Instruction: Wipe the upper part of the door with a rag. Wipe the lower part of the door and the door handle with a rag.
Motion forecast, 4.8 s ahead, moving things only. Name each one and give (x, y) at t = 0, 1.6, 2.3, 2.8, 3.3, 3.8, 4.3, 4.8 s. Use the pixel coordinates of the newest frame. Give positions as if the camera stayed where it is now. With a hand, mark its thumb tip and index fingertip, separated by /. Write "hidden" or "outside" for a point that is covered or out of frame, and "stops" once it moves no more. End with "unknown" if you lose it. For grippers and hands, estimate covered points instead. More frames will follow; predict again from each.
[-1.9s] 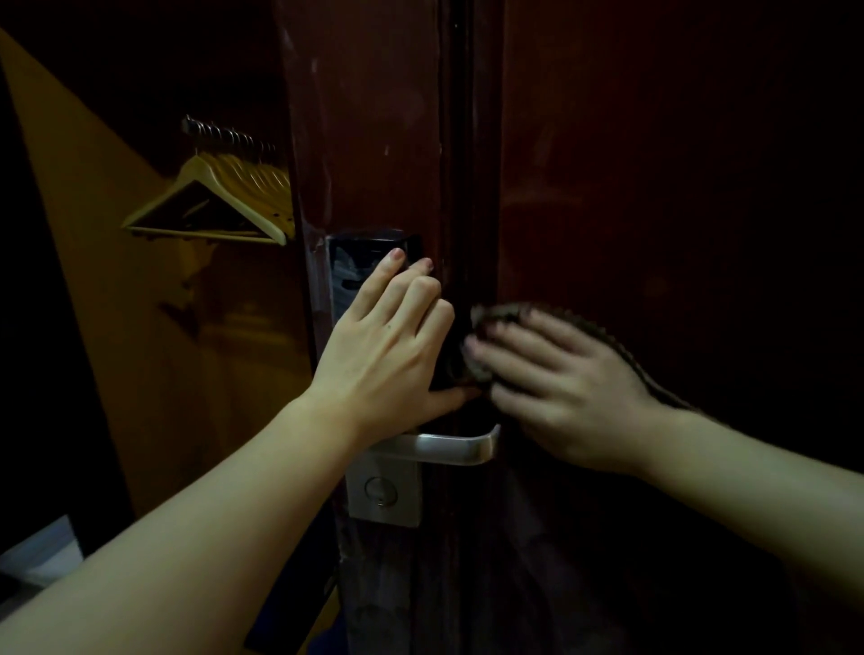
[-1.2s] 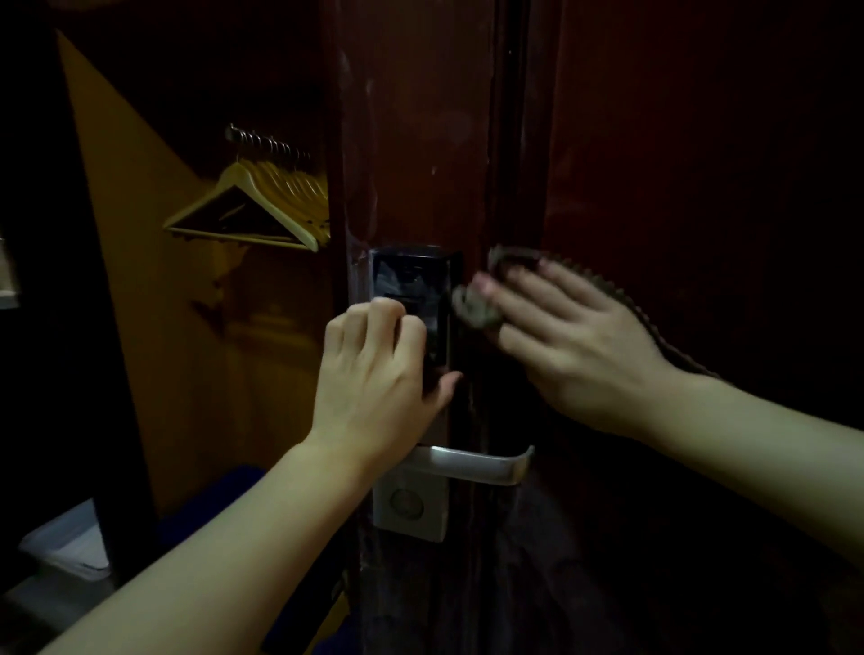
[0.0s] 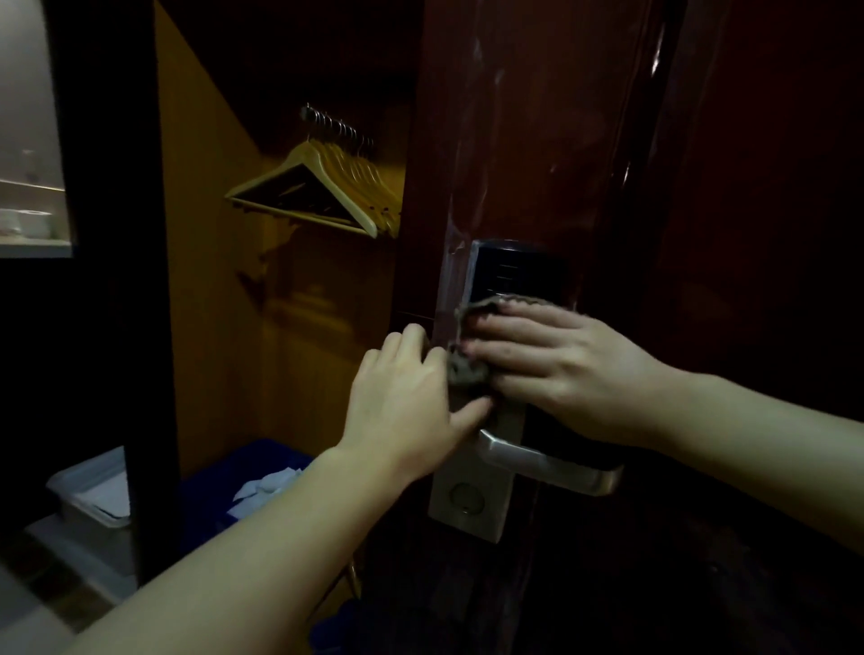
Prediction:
gray-brown rag: (475, 344) (487, 266) (469, 230) (598, 356) (617, 382) (517, 394) (544, 408) (482, 509)
left hand: (491, 391)/(453, 360) (461, 358)/(452, 272) unknown
right hand: (507, 378)/(487, 367) (506, 301)/(493, 276) (457, 283)/(456, 280) (636, 362)/(614, 350) (634, 412)/(637, 348) (524, 439)/(518, 390) (515, 479)/(508, 438) (499, 559)/(480, 525)

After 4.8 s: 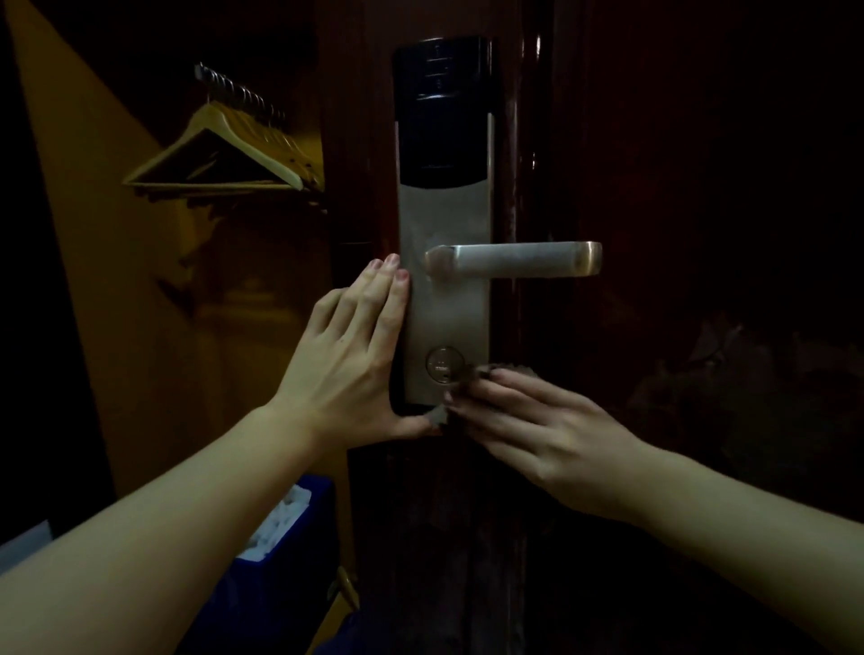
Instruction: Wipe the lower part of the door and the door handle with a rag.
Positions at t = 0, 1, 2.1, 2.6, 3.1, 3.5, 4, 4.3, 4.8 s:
gray-brown rag: (466, 385) (450, 498) (415, 543) (431, 603) (442, 632) (406, 561) (438, 583) outside outside
left hand: (445, 413)/(397, 274) (446, 548)/(403, 414) (415, 639)/(399, 504) (406, 652)/(403, 547) outside/(396, 576) (390, 653)/(383, 593) outside/(400, 628) outside/(397, 641) outside
right hand: (495, 428)/(467, 407) (485, 557)/(464, 508) (452, 581)/(435, 543) (468, 641)/(446, 598) outside/(455, 626) (423, 623)/(405, 576) (471, 625)/(454, 576) outside outside

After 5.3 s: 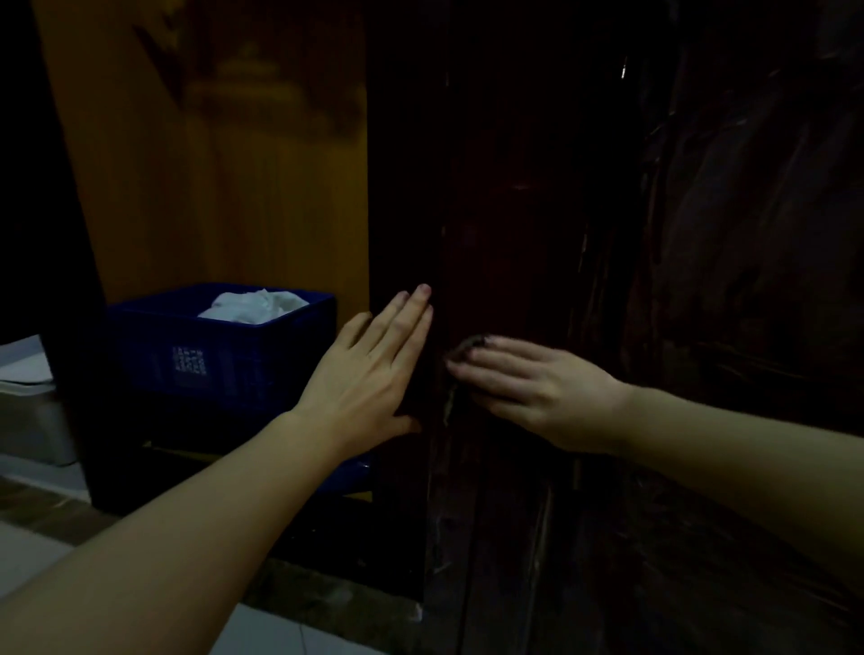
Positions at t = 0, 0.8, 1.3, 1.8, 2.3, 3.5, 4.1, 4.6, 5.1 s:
gray-brown rag: (462, 378) (471, 346) (449, 403) (484, 482) (498, 518) (453, 542) (437, 559) (425, 596) (436, 610)
left hand: (418, 428)/(422, 306) (433, 439)/(439, 333) (426, 469)/(433, 361) (431, 511)/(436, 392) (423, 506)/(436, 399) (418, 568)/(428, 472) (408, 601)/(426, 515) (410, 596)/(426, 521) (399, 622)/(425, 553)
right hand: (496, 397)/(482, 389) (503, 372)/(480, 350) (474, 451)/(457, 433) (510, 519)/(505, 512) (522, 556)/(507, 539) (479, 583)/(465, 560) (461, 611)/(444, 584) (447, 628)/(439, 602) outside/(445, 631)

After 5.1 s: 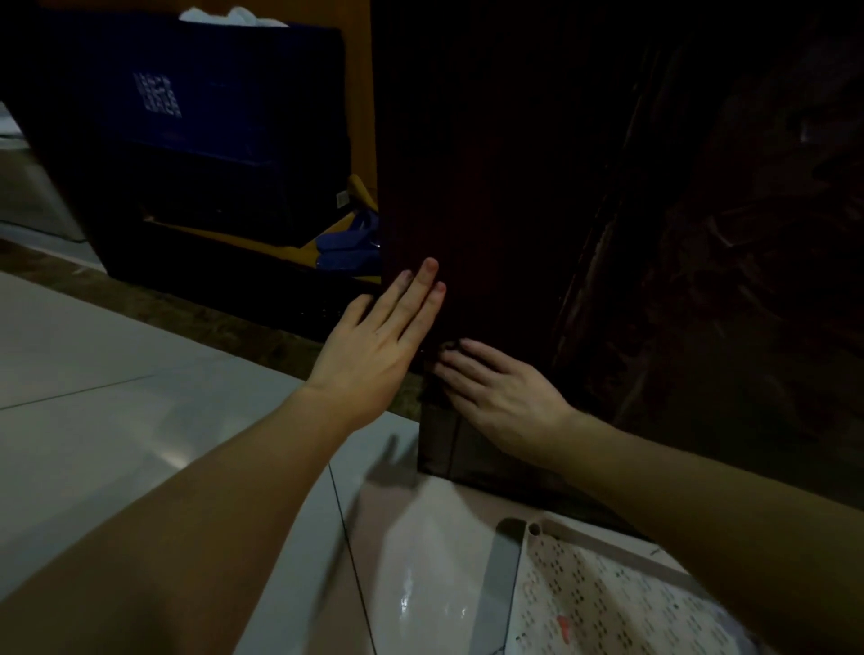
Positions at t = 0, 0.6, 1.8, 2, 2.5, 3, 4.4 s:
gray-brown rag: (440, 354) (420, 401) (437, 460) (439, 466) (438, 485) (452, 495) (562, 353)
left hand: (397, 360)/(430, 280) (370, 386)/(424, 331) (376, 417)/(432, 370) (371, 413)/(430, 371) (378, 424)/(430, 376) (378, 430)/(428, 380) (496, 350)/(538, 306)
right hand: (469, 405)/(450, 378) (450, 428)/(421, 398) (467, 470)/(431, 450) (473, 473)/(439, 456) (458, 486)/(426, 469) (484, 498)/(449, 485) (587, 406)/(556, 374)

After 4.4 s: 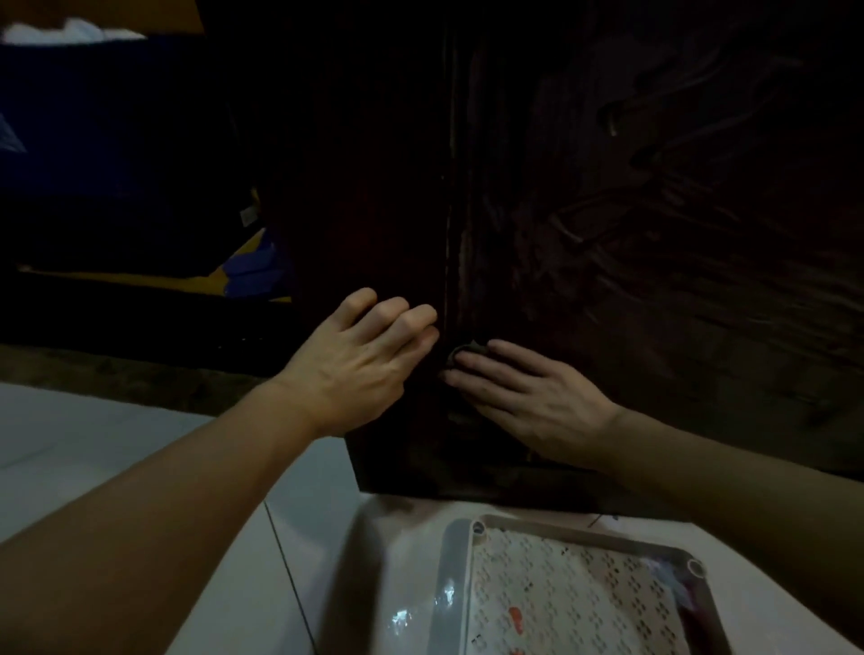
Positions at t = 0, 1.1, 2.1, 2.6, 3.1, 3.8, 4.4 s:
gray-brown rag: (466, 357) outside hidden hidden hidden hidden hidden
left hand: (396, 367)/(427, 318) outside unknown
right hand: (495, 406)/(463, 378) outside unknown

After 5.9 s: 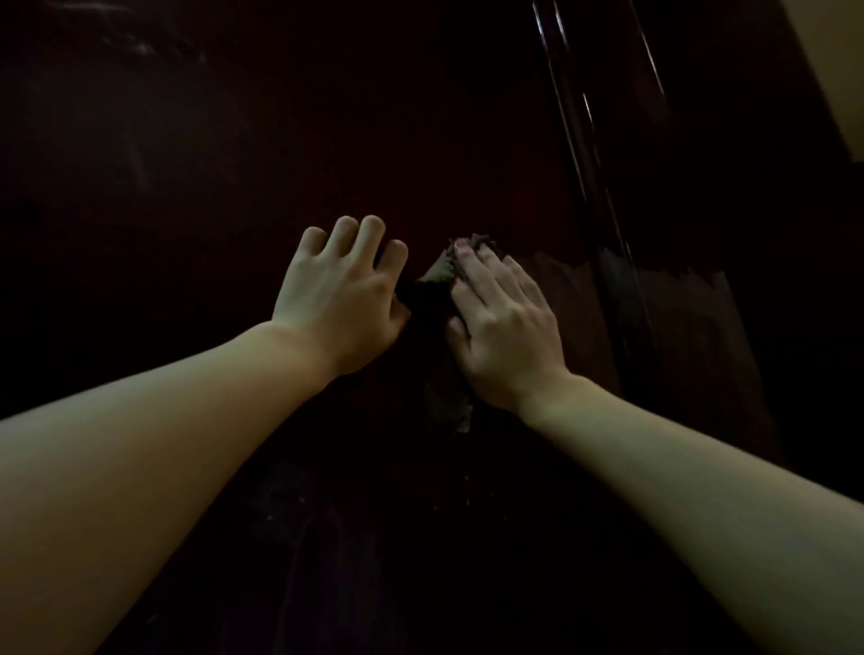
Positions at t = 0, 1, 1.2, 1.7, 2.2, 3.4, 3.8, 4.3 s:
gray-brown rag: (445, 281) (568, 261) (597, 301) (624, 331) (691, 337) (604, 386) (544, 405) (497, 432)
left hand: (402, 297)/(385, 245) (541, 313)/(536, 251) (561, 319)/(552, 245) (625, 330)/(592, 243) (653, 362)/(628, 254) (539, 352)/(525, 295) (468, 347)/(462, 307) (410, 377)/(436, 327)
right hand: (450, 318)/(456, 292) (563, 272)/(577, 235) (592, 331)/(602, 309) (625, 347)/(639, 315) (684, 345)/(693, 336) (607, 418)/(599, 390) (553, 433)/(545, 430) (503, 463)/(495, 445)

